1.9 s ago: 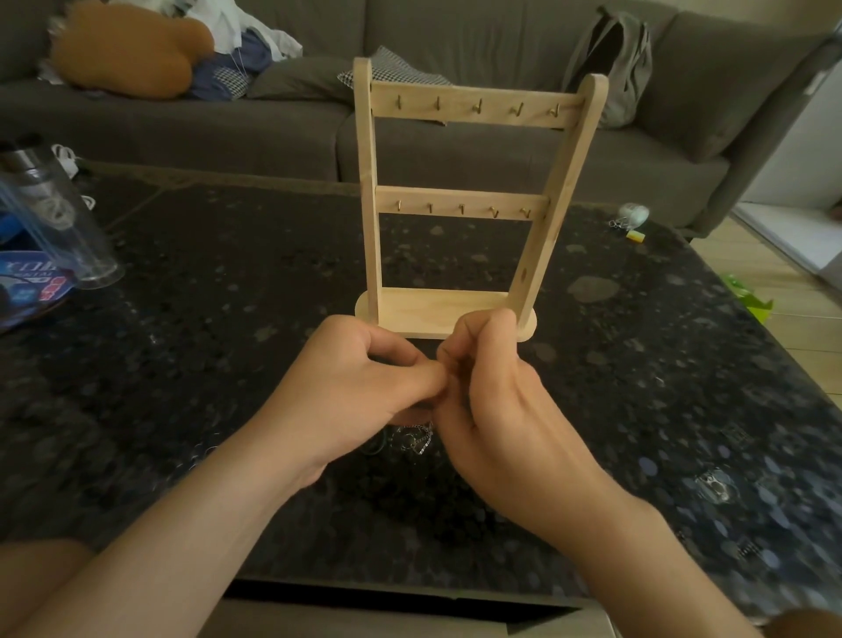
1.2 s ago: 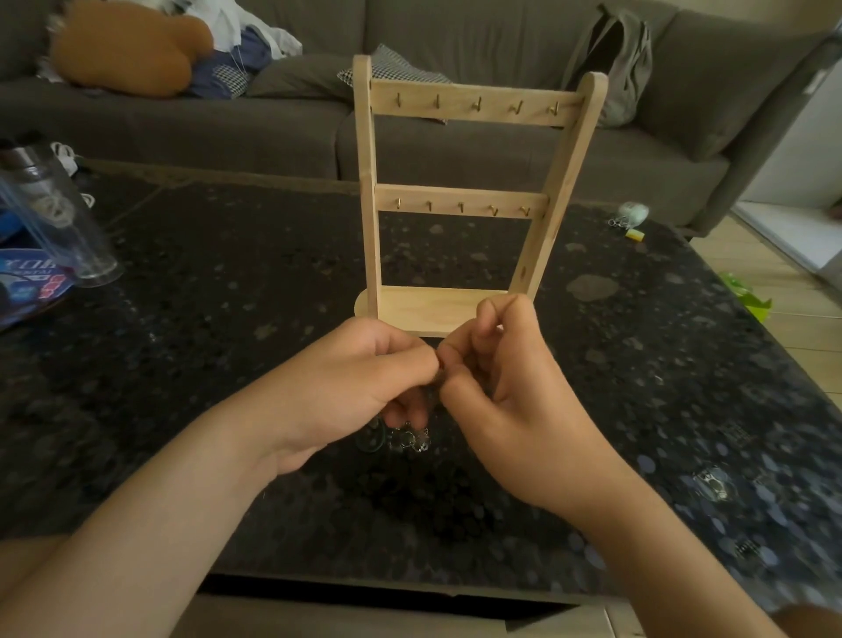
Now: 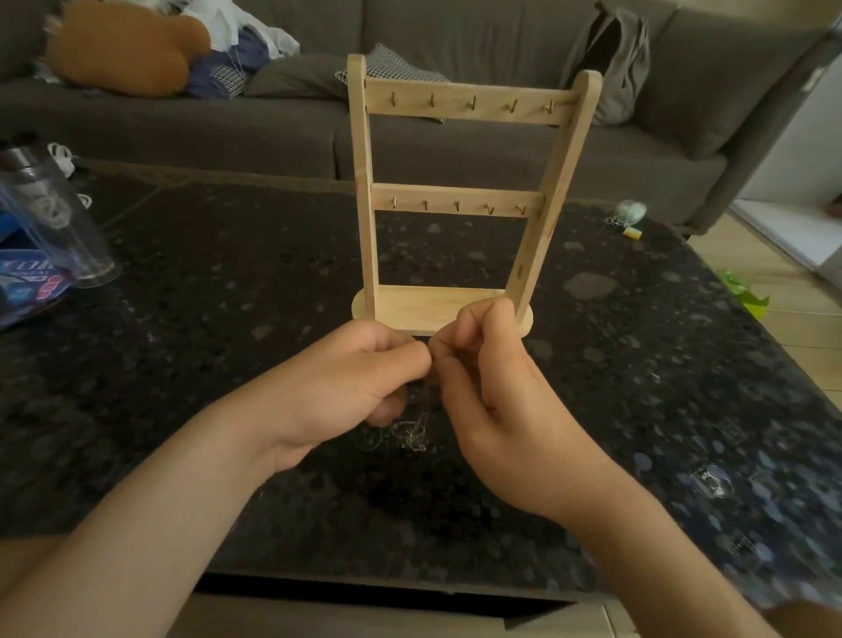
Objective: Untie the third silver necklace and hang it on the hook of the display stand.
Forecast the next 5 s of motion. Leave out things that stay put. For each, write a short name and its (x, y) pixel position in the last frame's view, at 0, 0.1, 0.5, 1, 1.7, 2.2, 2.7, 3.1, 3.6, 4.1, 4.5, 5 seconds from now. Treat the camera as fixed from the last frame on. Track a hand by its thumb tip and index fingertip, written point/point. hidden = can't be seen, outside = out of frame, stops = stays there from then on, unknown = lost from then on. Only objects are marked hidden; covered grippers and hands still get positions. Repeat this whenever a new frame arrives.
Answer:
thin silver chain necklace: (429, 375) (430, 378) (429, 373) (432, 373) (426, 382) (429, 358) (435, 349) (430, 363) (433, 370) (424, 367) (439, 345) (433, 337)
left hand: (427, 363)/(422, 394) (432, 359)/(421, 392) (428, 350)/(415, 383) (425, 358)/(432, 394) (427, 372)/(431, 407) (413, 340)/(419, 372) (436, 351)/(437, 352) (427, 351)/(430, 362) (429, 376)/(426, 368) (404, 343)/(414, 340) (425, 342)/(434, 338) (418, 327)/(436, 335)
right hand: (445, 367)/(457, 364) (451, 356)/(466, 357) (464, 332)/(464, 335) (442, 367)/(441, 374) (440, 365)/(449, 374) (441, 332)/(433, 376) (448, 337)/(445, 384) (438, 355)/(438, 395) (446, 353)/(446, 398) (443, 349)/(442, 381) (453, 330)/(446, 374) (448, 328)/(448, 324)

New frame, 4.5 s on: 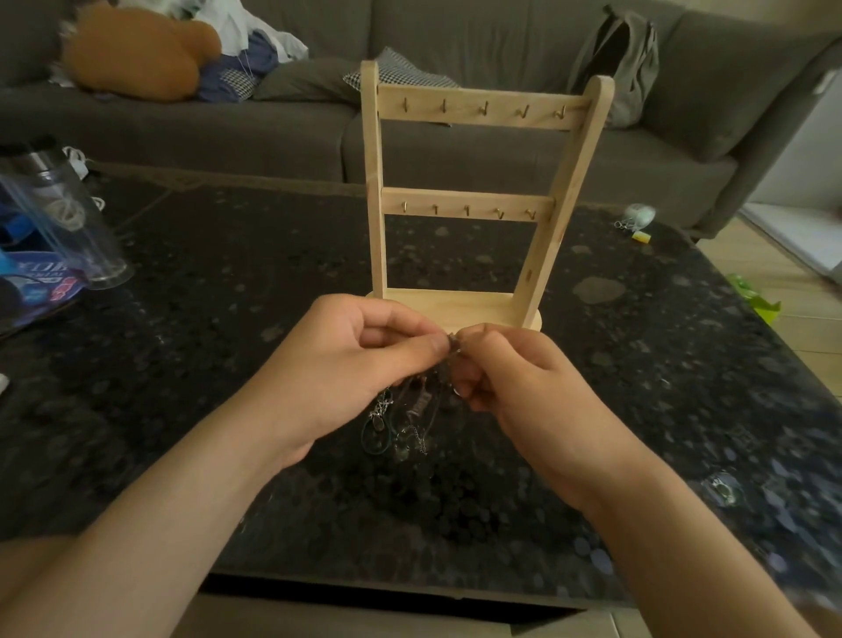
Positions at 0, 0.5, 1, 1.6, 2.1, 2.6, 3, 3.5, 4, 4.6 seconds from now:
thin silver chain necklace: (450, 350) (444, 341) (441, 349) (435, 336) (433, 340) (436, 345) (435, 328) (434, 334) (439, 339) (446, 337)
left hand: (436, 347)/(445, 342) (429, 332)/(447, 340) (433, 334)/(449, 343) (419, 315)/(430, 346) (424, 325)/(432, 345) (431, 326)/(439, 352) (425, 321)/(437, 336) (434, 324)/(445, 346) (439, 331)/(447, 356) (432, 327)/(445, 347)
right hand: (464, 335)/(457, 379) (460, 333)/(459, 329) (437, 356)/(458, 339) (454, 354)/(455, 323) (474, 337)/(456, 329) (451, 348)/(441, 351) (465, 325)/(454, 328) (437, 349)/(445, 341) (450, 341)/(443, 342) (467, 328)/(459, 356)

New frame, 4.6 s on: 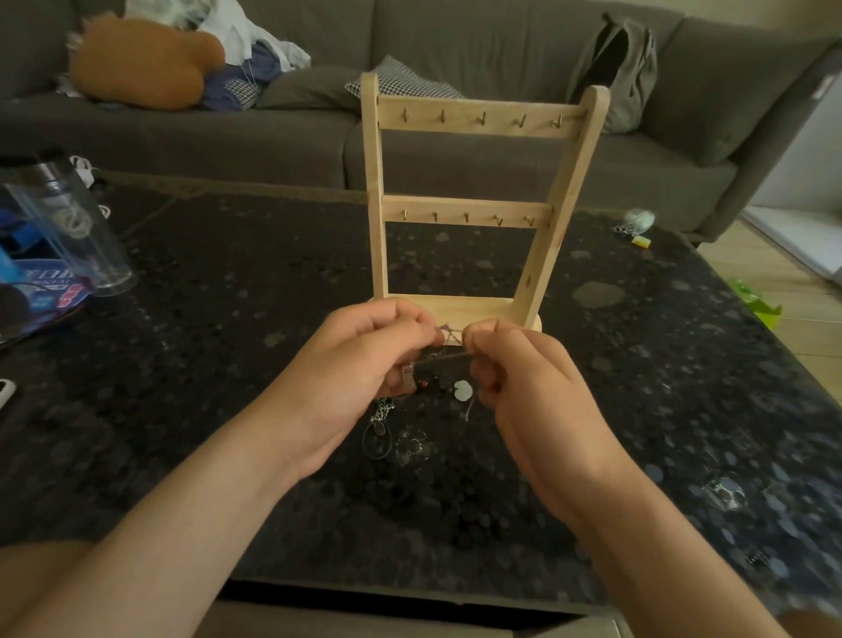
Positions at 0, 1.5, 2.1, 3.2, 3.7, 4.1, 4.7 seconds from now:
left hand: (432, 332)/(445, 352) (449, 346)/(447, 346) (441, 324)/(455, 343) (431, 316)/(441, 322) (441, 322)/(449, 327) (445, 324)/(453, 328) (455, 331)/(462, 334)
right hand: (466, 333)/(458, 361) (458, 353)/(432, 363) (482, 336)/(468, 335) (489, 331)/(464, 346) (459, 341)/(465, 333) (468, 341)/(510, 311) (467, 344)/(502, 314)

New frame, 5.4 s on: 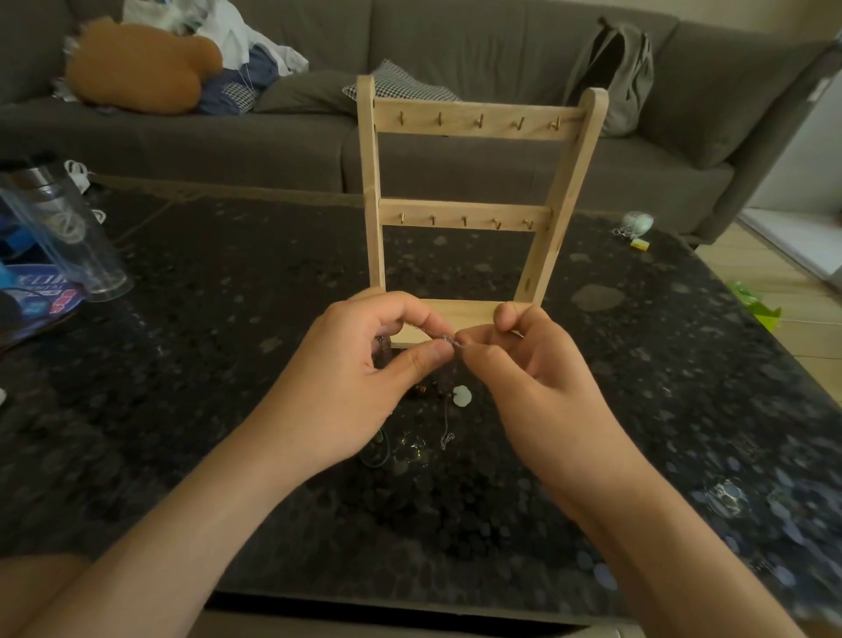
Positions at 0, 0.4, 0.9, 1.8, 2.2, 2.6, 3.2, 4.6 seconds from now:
thin silver chain necklace: (453, 347) (455, 355) (449, 362) (450, 351) (452, 364) (452, 373) (459, 350) (439, 338)
left hand: (453, 348)/(458, 334) (450, 347)/(462, 352) (449, 338)/(460, 354) (447, 346)/(462, 341) (449, 359)/(450, 365) (457, 376)/(448, 380) (458, 343)/(460, 354) (415, 330)/(431, 341)
right hand: (469, 343)/(480, 340) (464, 350)/(467, 348) (469, 352)/(483, 345) (444, 365)/(447, 376) (456, 361)/(450, 378) (463, 369)/(467, 367) (491, 325)/(486, 314) (484, 368)/(485, 354)

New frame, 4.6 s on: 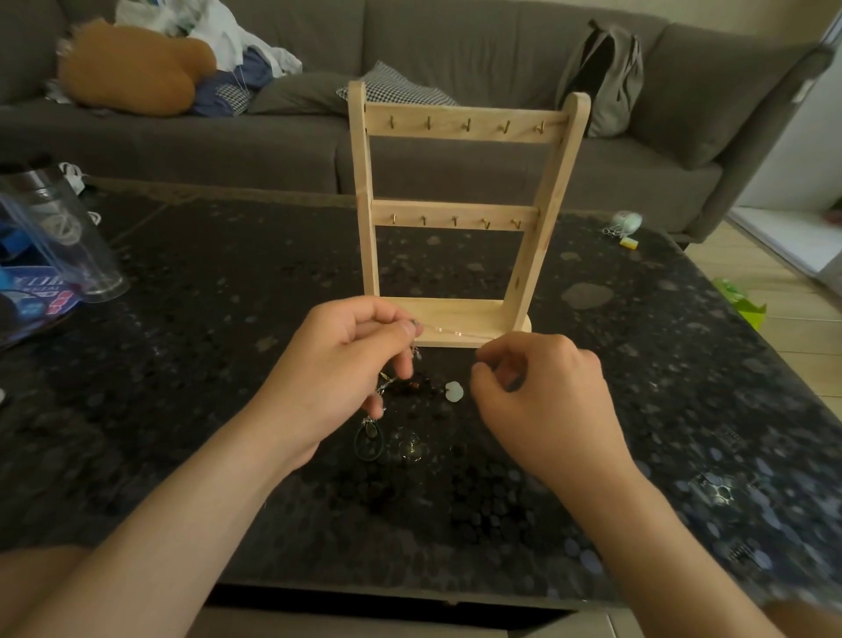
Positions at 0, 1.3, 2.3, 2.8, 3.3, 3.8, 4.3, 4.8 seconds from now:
thin silver chain necklace: (430, 334) (435, 346) (437, 341) (442, 348) (435, 351) (437, 352) (434, 353) (436, 343)
left hand: (406, 327)/(422, 337) (434, 334)/(453, 349) (424, 330)/(438, 348) (430, 350)/(435, 347) (420, 341)/(433, 355) (428, 342)/(441, 363) (431, 337)/(441, 354) (421, 327)/(426, 336)
right hand: (474, 363)/(474, 349) (442, 357)/(430, 376) (442, 358)/(444, 369) (449, 348)/(440, 372) (444, 371)/(445, 363) (439, 355)/(440, 342) (435, 363)/(428, 346) (447, 350)/(429, 361)

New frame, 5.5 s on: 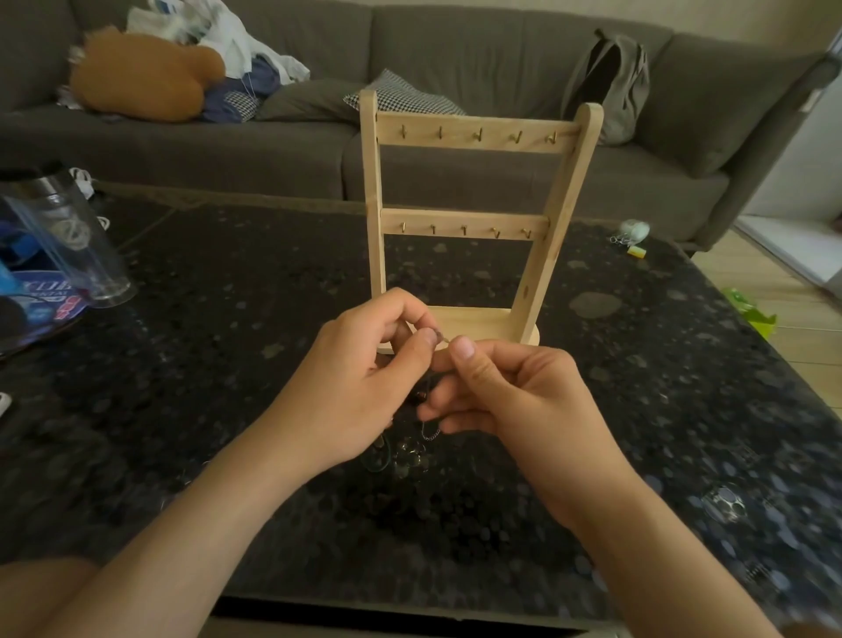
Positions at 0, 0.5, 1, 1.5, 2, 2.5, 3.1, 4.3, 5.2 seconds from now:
thin silver chain necklace: (441, 342) (446, 344) (455, 352) (461, 352) (463, 350) (461, 353) (459, 355) (457, 368) (459, 382)
left hand: (428, 334)/(434, 346) (433, 342)/(437, 354) (436, 341)/(444, 349) (442, 344)/(450, 352) (446, 349)/(451, 360) (452, 360)/(451, 353) (443, 343)/(448, 354) (447, 369)/(454, 364) (453, 386)/(457, 384)
right hand: (461, 349)/(433, 372) (483, 338)/(457, 383) (476, 337)/(454, 395) (479, 349)/(467, 339) (472, 355)/(502, 323) (478, 350)/(494, 337) (470, 350)/(495, 331) (463, 366)/(502, 324) (462, 379)/(498, 337)

